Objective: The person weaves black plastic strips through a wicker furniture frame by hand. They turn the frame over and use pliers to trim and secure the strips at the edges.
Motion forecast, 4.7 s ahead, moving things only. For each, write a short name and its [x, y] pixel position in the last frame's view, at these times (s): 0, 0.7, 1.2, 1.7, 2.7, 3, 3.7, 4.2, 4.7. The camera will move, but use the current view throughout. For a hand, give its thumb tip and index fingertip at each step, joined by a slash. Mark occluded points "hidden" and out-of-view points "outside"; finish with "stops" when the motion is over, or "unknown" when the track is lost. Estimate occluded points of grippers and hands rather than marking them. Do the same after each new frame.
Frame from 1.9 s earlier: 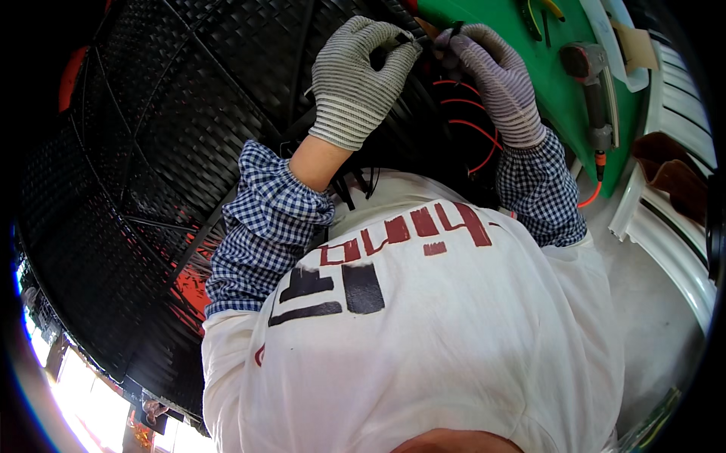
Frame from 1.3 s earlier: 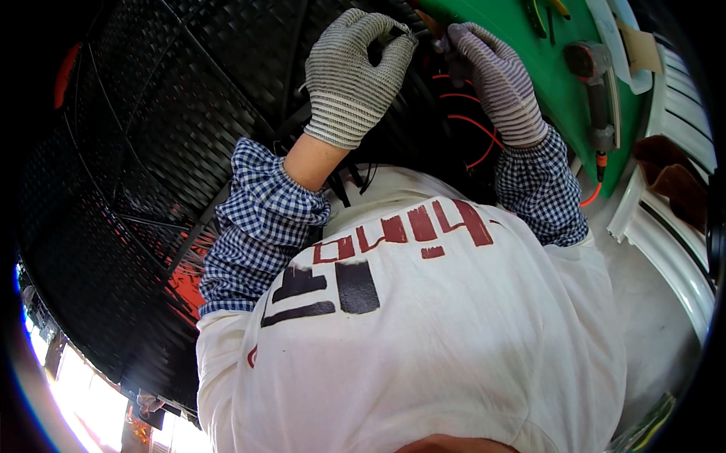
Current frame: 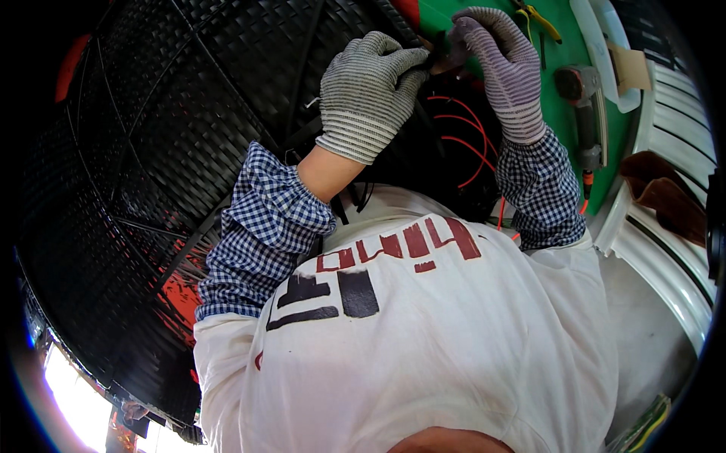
pink-handled cutting pliers: hidden outside outside [469, 14] [471, 73] [467, 71] [469, 73] [529, 1] [503, 23]
black plastic wicker strip: [438, 50] [423, 30] [417, 47] [420, 46] [430, 41] [429, 40] [417, 49] [426, 48] [438, 69]
left hand: [420, 72]/[418, 52] [417, 56]/[409, 40] [421, 61]/[406, 46] [420, 60]/[401, 48] [425, 66]/[414, 51] [423, 65]/[412, 51] [421, 67]/[415, 54] [422, 59]/[419, 48] [413, 63]/[419, 54]
right hand: [462, 33]/[457, 21] [425, 44]/[424, 26] outside outside [460, 100]/[456, 43] [456, 101]/[450, 43] [456, 103]/[455, 50] [487, 28]/outside [447, 74]/[435, 64]

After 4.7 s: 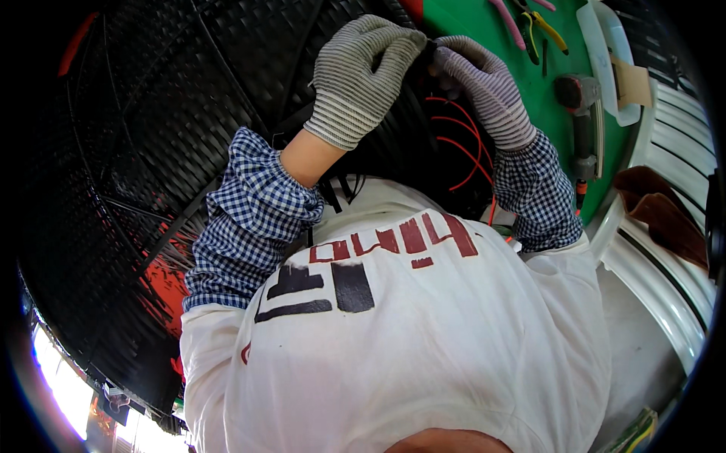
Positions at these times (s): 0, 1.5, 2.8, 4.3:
black plastic wicker strip: [430, 48] [391, 50] stops
left hand: [404, 37]/[410, 30] [386, 57]/[375, 38] [371, 58]/[362, 51] [374, 55]/[366, 51]
right hand: [439, 53]/[428, 45] [406, 48]/[398, 52] [398, 58]/[386, 61] [402, 52]/[397, 52]

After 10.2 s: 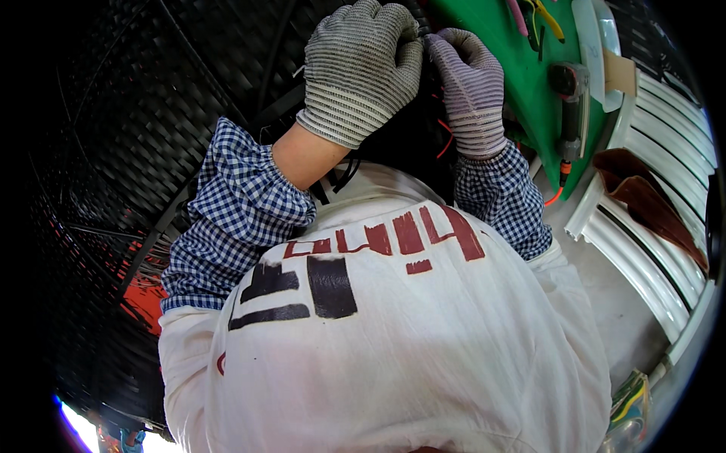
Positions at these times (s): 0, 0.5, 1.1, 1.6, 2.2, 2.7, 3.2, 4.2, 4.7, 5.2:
metal weaving tool with red cloth: hidden hidden hidden outside outside outside outside [504, 62] [492, 66] [497, 63]
black plastic wicker strip: [425, 36] [421, 35] [433, 22] [456, 1] outside [410, 2] [431, 17] [433, 28] [425, 28] [427, 27]
left hand: [411, 39]/[402, 32] [403, 32]/[397, 25] [427, 21]/[420, 11] [437, 3]/outside outside [406, 7]/outside [431, 27]/[405, 4] [429, 37]/[406, 13] stops
right hand: [426, 38]/[428, 34] [428, 40]/[427, 33] [441, 21]/[442, 19] outside unknown

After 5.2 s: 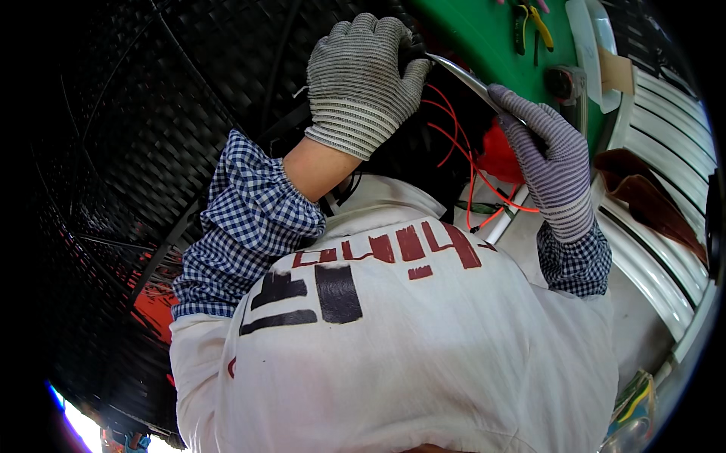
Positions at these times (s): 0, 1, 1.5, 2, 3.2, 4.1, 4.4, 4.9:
metal weaving tool with red cloth: [479, 87] [470, 116] [462, 113] [473, 112] [467, 104] [466, 103] [465, 105] [463, 122]
left hand: [420, 59]/[402, 41] [426, 75]/[407, 55] [419, 71]/[399, 56] [419, 70]/[398, 55] [409, 71]/[390, 55] [406, 71]/[386, 54] [409, 72]/[389, 55] [420, 73]/[400, 59]
right hand: [502, 117]/[495, 87] [481, 145]/[481, 114] [472, 140]/[478, 110] [490, 135]/[490, 103] [489, 126]/[486, 97] [488, 125]/[485, 96] [487, 128]/[483, 97] [468, 142]/[472, 115]

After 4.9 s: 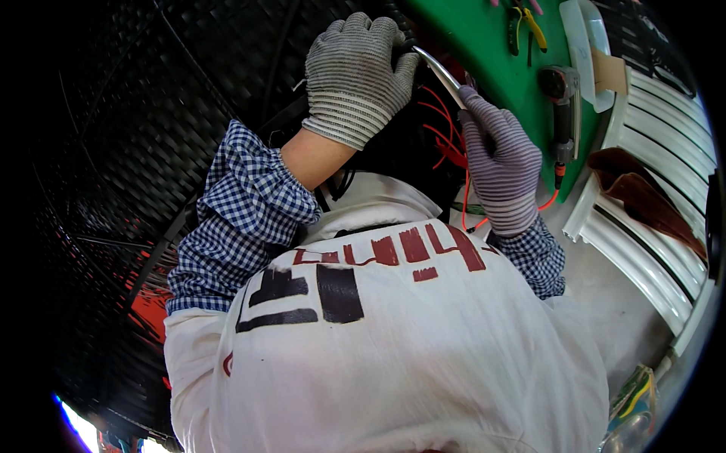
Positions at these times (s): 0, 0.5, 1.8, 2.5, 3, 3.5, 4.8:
metal weaving tool with red cloth: [453, 87] [473, 79] [456, 87] [458, 85] [474, 41] [471, 45] [454, 35]
black plastic wicker strip: [407, 46] [411, 42] [408, 47] [408, 44] [412, 31] [413, 34] [403, 36]
left hand: [411, 53]/[392, 41] [416, 51]/[395, 39] [411, 54]/[393, 42] [415, 52]/[396, 40] [414, 37]/[396, 26] [417, 43]/[400, 31] [403, 40]/[386, 30]
right hand: [460, 115]/[462, 88] [484, 111]/[486, 79] [472, 121]/[470, 95] [471, 113]/[473, 85] [494, 67]/[490, 39] [496, 67]/[488, 40] [480, 54]/[471, 33]

